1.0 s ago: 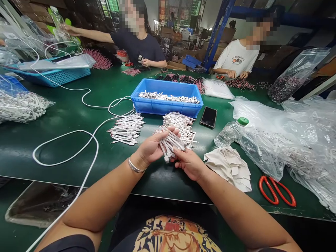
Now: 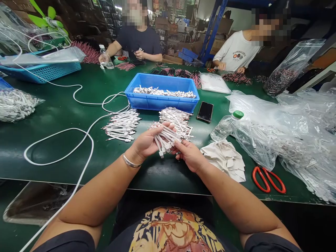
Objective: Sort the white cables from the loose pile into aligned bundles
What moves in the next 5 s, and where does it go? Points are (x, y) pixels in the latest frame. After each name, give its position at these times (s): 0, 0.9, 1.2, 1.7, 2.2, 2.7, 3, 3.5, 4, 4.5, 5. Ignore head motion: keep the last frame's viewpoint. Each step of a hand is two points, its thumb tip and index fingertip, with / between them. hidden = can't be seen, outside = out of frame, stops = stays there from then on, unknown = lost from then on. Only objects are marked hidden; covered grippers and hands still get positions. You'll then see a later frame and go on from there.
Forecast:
bundle of short white cables: (165, 138) (165, 138) (165, 137) (165, 138) (165, 138) (166, 141) (166, 140) (155, 132) (162, 186) (160, 185) (161, 189)
left hand: (164, 128)/(169, 123) (164, 127)/(169, 122) (163, 127)/(169, 122) (164, 127)/(169, 122) (164, 127)/(169, 124) (166, 130)/(170, 126) (166, 130)/(170, 126) (161, 129)/(166, 125) (167, 203)/(182, 195) (164, 243)/(180, 201) (142, 204)/(146, 205)
right hand: (175, 141)/(172, 145) (172, 147)/(170, 147) (173, 145)/(171, 143) (179, 138)/(177, 142) (182, 136)/(176, 139) (185, 135)/(178, 137) (184, 135)/(177, 137) (206, 144)/(193, 147) (171, 200)/(158, 205) (157, 207)/(151, 197) (156, 200)/(147, 203)

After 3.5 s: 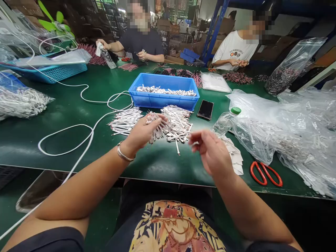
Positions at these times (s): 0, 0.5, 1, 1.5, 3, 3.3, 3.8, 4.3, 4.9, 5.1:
bundle of short white cables: (156, 126) (162, 176) (161, 174) (162, 178) (161, 180) stops
left hand: (162, 123)/(167, 120) (167, 192)/(181, 184) (164, 224)/(179, 188) (145, 192)/(148, 193) (152, 186)/(154, 198) (156, 188)/(158, 198) (158, 186)/(159, 200) (161, 184)/(162, 200) (162, 185)/(162, 202) (161, 185)/(163, 197)
right hand: (203, 135)/(191, 139) (171, 187)/(159, 193) (158, 193)/(152, 186) (157, 188)/(149, 192) (155, 191)/(150, 195) (155, 195)/(150, 199) (162, 188)/(154, 198) (164, 186)/(155, 199) (166, 185)/(155, 202) (167, 189)/(155, 203)

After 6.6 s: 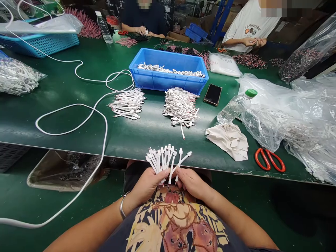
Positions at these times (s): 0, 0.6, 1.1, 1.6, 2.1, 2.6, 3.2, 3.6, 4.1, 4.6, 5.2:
left hand: (170, 170)/(177, 172) (171, 176)/(177, 177) (172, 177)/(175, 180) (172, 178)/(174, 179) (171, 177)/(173, 180) (171, 178)/(173, 180) (171, 178)/(174, 182) (172, 180)/(174, 183) (172, 180)/(174, 184) (171, 180)/(174, 183) (172, 180)/(173, 188)
right hand: (176, 167)/(175, 185) (175, 171)/(173, 177) (173, 171)/(170, 178) (173, 172)/(170, 178) (172, 172)/(169, 177) (172, 172)/(167, 176) (172, 172)/(169, 178) (173, 174)/(167, 177) (172, 174)/(167, 176) (172, 174)/(169, 180) (172, 176)/(166, 176)

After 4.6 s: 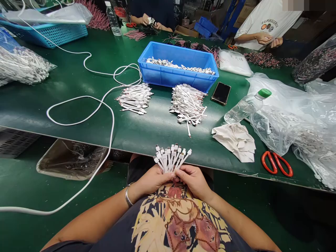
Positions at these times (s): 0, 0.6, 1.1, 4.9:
bundle of short white cables: (171, 160) (171, 160) (150, 113) hidden
left hand: (176, 176)/(178, 179) (177, 175)/(177, 183) (148, 125)/(146, 131) (126, 81)/(126, 82)
right hand: (177, 171)/(174, 176) (177, 172)/(171, 172) (181, 176)/(173, 170) (240, 237)/(205, 225)

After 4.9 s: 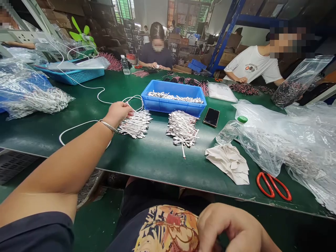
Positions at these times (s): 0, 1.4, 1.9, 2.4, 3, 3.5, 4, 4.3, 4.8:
left hand: (132, 111)/(132, 111) (185, 148)/(188, 147) (184, 148)/(187, 147) (185, 148)/(185, 148) (183, 146)/(181, 148) (181, 145)/(182, 144) stops
right hand: outside (205, 144)/(195, 142) (209, 166)/(197, 159) (276, 215)/(276, 212) (208, 147)/(208, 148) (213, 142)/(210, 144) (190, 128)/(190, 131) (187, 125)/(189, 127) (188, 124)/(188, 127)

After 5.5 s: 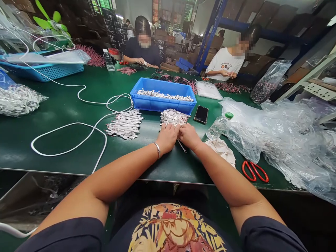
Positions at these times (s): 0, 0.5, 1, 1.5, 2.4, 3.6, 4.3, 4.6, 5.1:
bundle of short white cables: hidden hidden (178, 131) (176, 130) (170, 130) (175, 131) (182, 142) (179, 144) (176, 148)
left hand: (176, 134)/(180, 127) (176, 135)/(177, 133) (175, 135)/(180, 125) (176, 131)/(173, 131) (174, 124)/(173, 126) (183, 125)/(179, 128) (197, 143)/(191, 140) (188, 144)/(188, 151) (184, 147)/(186, 149)
right hand: (178, 133)/(178, 133) (184, 135)/(184, 137) (185, 136)/(188, 140) (175, 142)/(175, 143) (171, 141)/(173, 129) (183, 133)/(174, 127) (188, 136)/(176, 132) (198, 142)/(189, 133) (183, 151)/(181, 135)

